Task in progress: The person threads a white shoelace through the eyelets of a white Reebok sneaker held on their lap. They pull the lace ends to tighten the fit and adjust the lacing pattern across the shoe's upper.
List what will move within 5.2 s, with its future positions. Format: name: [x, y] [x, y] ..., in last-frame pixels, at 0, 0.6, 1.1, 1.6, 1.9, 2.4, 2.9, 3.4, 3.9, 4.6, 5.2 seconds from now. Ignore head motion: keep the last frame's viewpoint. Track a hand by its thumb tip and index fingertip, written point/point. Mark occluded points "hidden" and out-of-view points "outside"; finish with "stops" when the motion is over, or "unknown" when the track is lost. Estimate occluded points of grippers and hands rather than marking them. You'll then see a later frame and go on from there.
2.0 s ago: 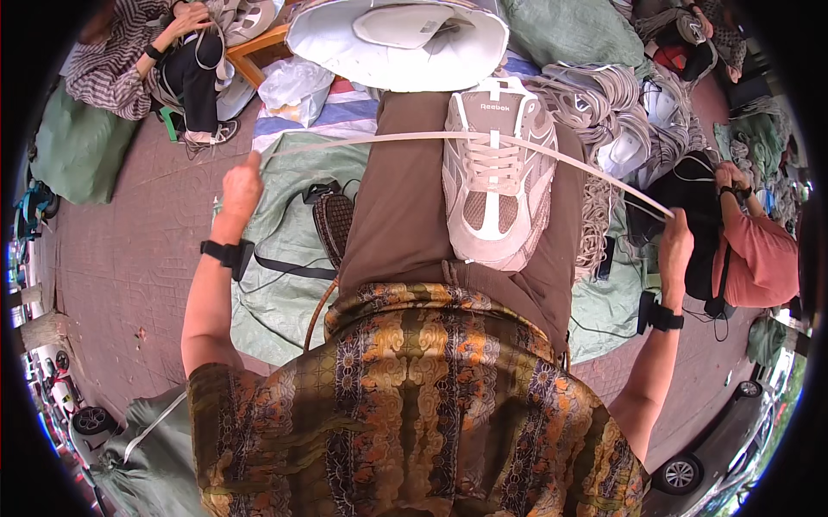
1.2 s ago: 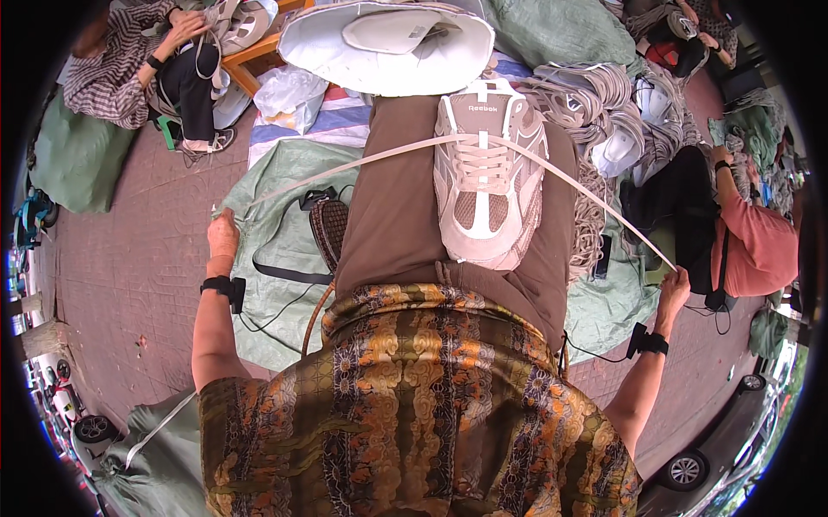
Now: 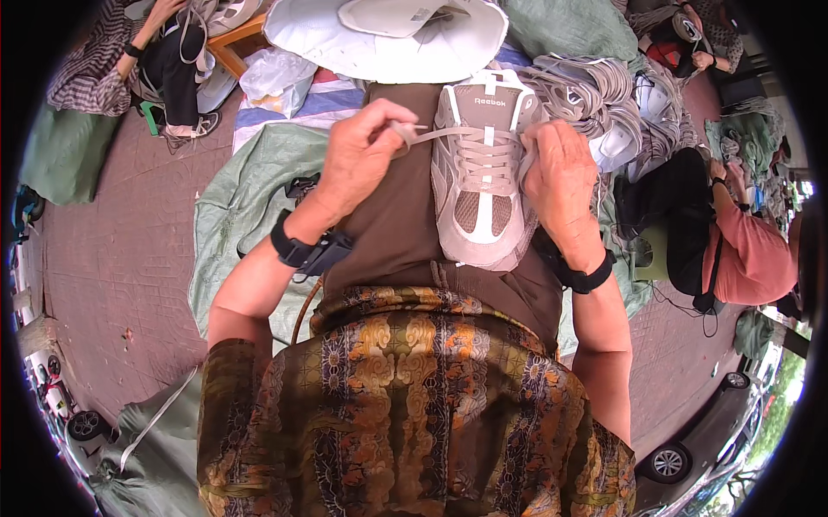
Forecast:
beige and white Reebok sneaker: [486, 174] [500, 174] [498, 177] [494, 174] [493, 177] [491, 176] [485, 179] [488, 180] [511, 132] [488, 176] [492, 175]
flat off-white shoelace: [486, 150] [488, 153] [490, 156] [491, 155] [491, 158] [491, 159] [478, 167] [474, 162] [502, 137] [490, 149] [488, 147]
left hand: [400, 129]/[411, 122] [444, 139]/[446, 134] [452, 127]/[462, 120] [453, 123]/[467, 103] [446, 132]/[461, 110] [441, 133]/[455, 123] [436, 130]/[439, 133] [453, 123]/[452, 122] [468, 323]/[494, 331] [502, 93]/[510, 71] [454, 133]/[452, 124]
right hand: [539, 140]/[537, 135] [538, 137]/[542, 134] [540, 139]/[539, 132] [537, 116]/[532, 97] [543, 146]/[528, 118] [539, 146]/[534, 129] [517, 140]/[513, 134] [482, 108]/[481, 112] [305, 169]/[315, 159] [542, 183]/[545, 164] [557, 196]/[561, 188]

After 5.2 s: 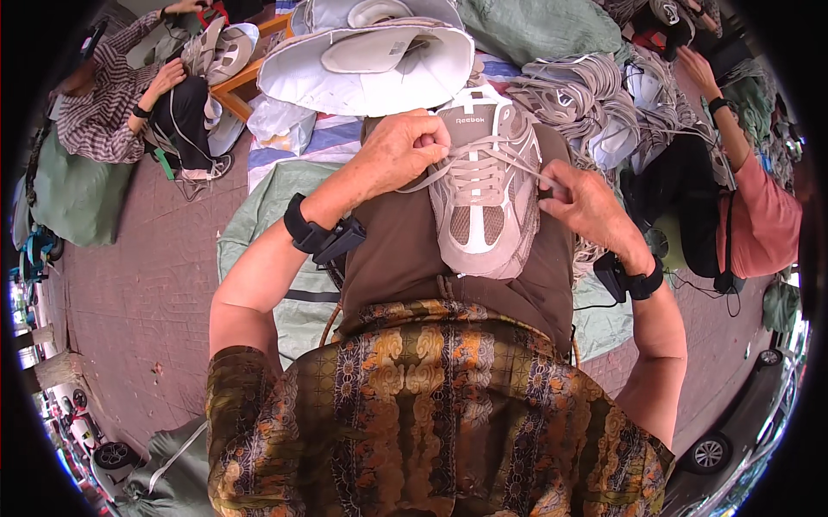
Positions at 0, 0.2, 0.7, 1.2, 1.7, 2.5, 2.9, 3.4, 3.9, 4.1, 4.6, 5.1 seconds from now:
left hand: [443, 153]/[440, 145] [442, 149]/[437, 139] [441, 151]/[439, 141] [434, 139]/[433, 127] [405, 151]/[407, 145] [271, 164]/[270, 163] [295, 155]/[297, 146] [440, 178]/[435, 171] [413, 164]/[415, 164] [418, 168]/[425, 162] [434, 154]/[448, 137] [413, 148]/[416, 132]
right hand: [550, 197]/[553, 189] [556, 164]/[559, 159] [565, 114]/[556, 111] [566, 182]/[568, 178] [558, 109]/[553, 120] [504, 151]/[514, 152] [516, 145]/[521, 147] [490, 147]/[491, 137] [527, 109]/[521, 102] [593, 100]/[587, 89] [701, 101]/[692, 99] [599, 104]/[591, 93]

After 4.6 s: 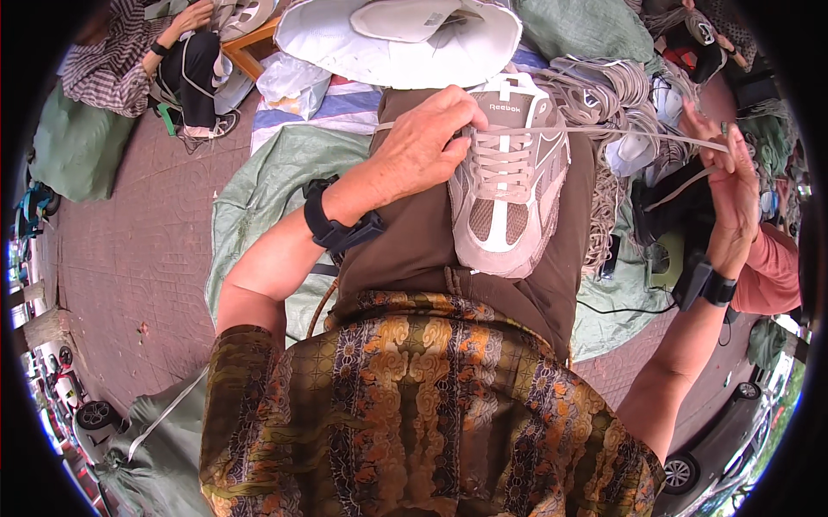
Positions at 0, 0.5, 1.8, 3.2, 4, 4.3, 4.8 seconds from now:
flat off-white shoelace: [507, 142] [504, 141] [505, 139] [504, 154] [502, 156] [502, 156] [480, 155]
left hand: [461, 137]/[479, 122] [438, 127]/[445, 110] [258, 161]/[258, 160] [459, 117]/[463, 109] [450, 131]/[457, 124] [456, 131]/[462, 120] [422, 125]/[435, 109]
right hand: [738, 140]/[730, 136] [637, 117]/[631, 105] [690, 188]/[688, 184] [551, 127]/[553, 116] [545, 127]/[540, 117] [542, 124]/[543, 116] [540, 124]/[535, 109]

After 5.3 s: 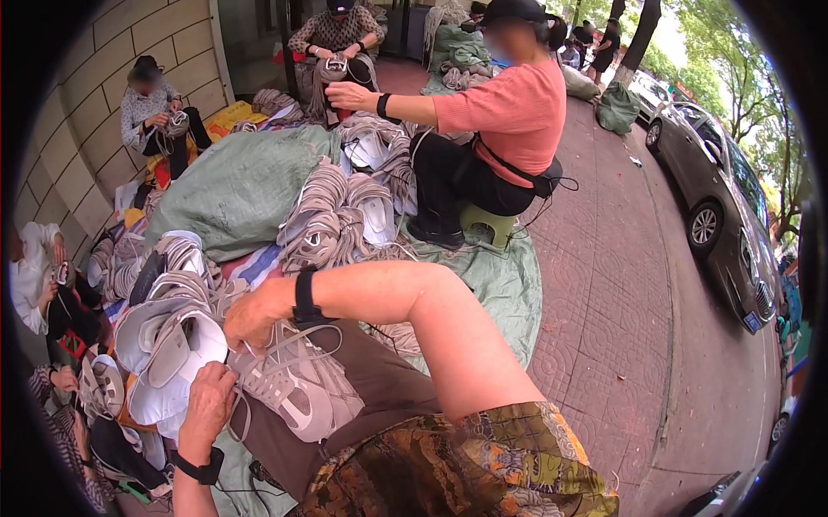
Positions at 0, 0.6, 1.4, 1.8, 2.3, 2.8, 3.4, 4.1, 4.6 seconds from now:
beige and white Reebok sneaker: [298, 380] [298, 382] [297, 383] [298, 390] [268, 357] [268, 357] [268, 357] [292, 379] [288, 377]
flat off-white shoelace: [274, 363] [275, 366] [266, 373] [277, 383] [255, 396] [248, 386] [242, 385] [234, 384] [260, 364]
left hand: [230, 394]/[233, 380] [229, 391]/[233, 382] [231, 374]/[231, 375] [257, 394]/[254, 390] [307, 438]/[301, 427] [320, 456]/[311, 448] [299, 449]/[298, 440] [192, 305]/[195, 299] [243, 371]/[242, 366]
right hand: [265, 357]/[248, 351] [264, 352]/[250, 346] [243, 350]/[246, 343] [242, 347]/[250, 345] [237, 384]/[235, 374] [217, 446]/[214, 436] [196, 425]/[197, 418] [315, 342]/[296, 337] [267, 304]/[261, 299]

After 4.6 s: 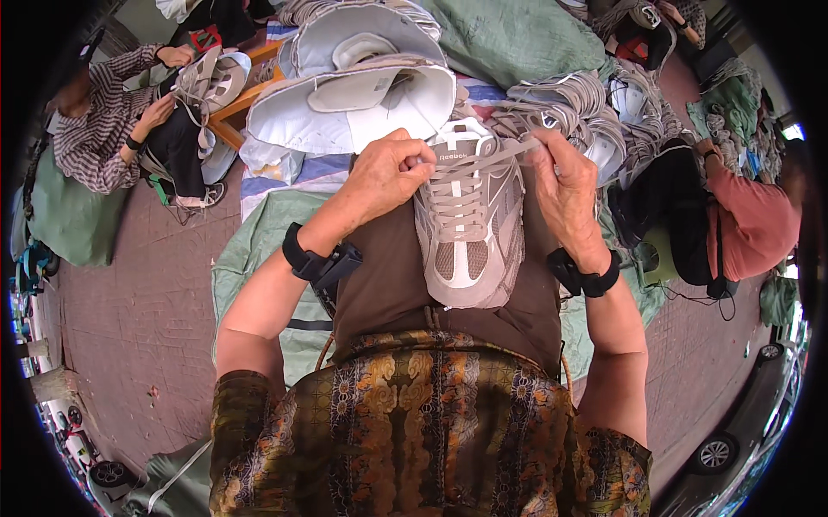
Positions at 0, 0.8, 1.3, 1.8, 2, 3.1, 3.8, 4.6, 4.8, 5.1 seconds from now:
beige and white Reebok sneaker: [468, 220] [465, 217] [465, 219] [466, 220] [468, 229] [452, 234] [449, 231] [468, 221] stops
flat off-white shoelace: [459, 185] [452, 193] [450, 194] [453, 192] [437, 193] [431, 194] [423, 187] [442, 184] [466, 181] [454, 190]
left hand: [428, 172]/[429, 167] [330, 186]/[324, 185] [293, 202]/[287, 205] [294, 198]/[296, 191] [360, 206]/[363, 186] [398, 191]/[402, 184] [374, 188]/[374, 192] [375, 204]/[373, 203] [404, 203]/[403, 198] [418, 187]/[421, 175]
right hand: [534, 147]/[532, 136] [496, 170]/[499, 172] [490, 180]/[492, 175] [502, 164]/[504, 162] [465, 167]/[470, 147] [435, 155]/[445, 155] [430, 153]/[440, 150] [499, 156]/[501, 169] [540, 158]/[535, 158] [591, 128]/[590, 141]

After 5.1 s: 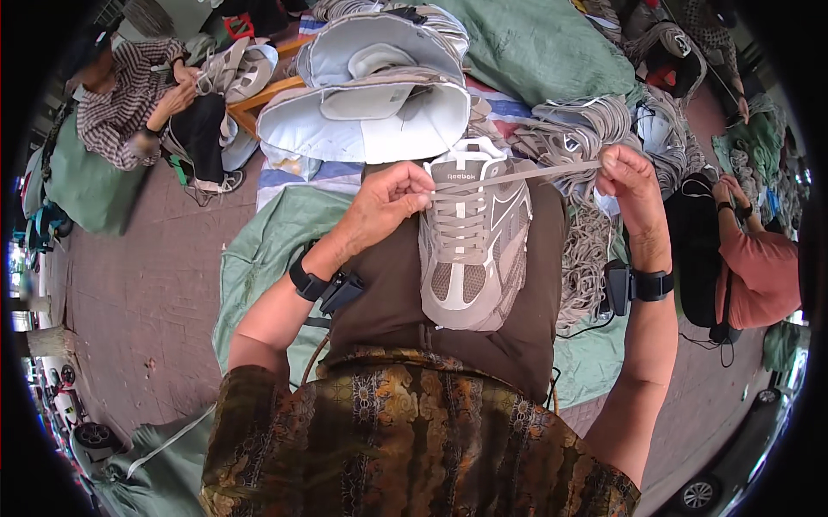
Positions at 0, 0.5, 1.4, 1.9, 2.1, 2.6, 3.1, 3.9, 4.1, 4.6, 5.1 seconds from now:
left hand: [428, 200]/[432, 189] [416, 199]/[420, 179] [352, 189]/[355, 182] [324, 193]/[326, 186] [298, 200]/[297, 197] [278, 208]/[279, 206] [286, 212]/[288, 206] [418, 181]/[424, 176] [420, 181]/[426, 177] [422, 186]/[427, 178] [427, 187]/[433, 181]
right hand: [608, 158]/[606, 171] [629, 159]/[628, 173] [491, 193]/[486, 174] [497, 183]/[507, 181] [515, 186]/[522, 174] [626, 194]/[623, 189] [648, 250]/[644, 241] [504, 176]/[512, 178] stops

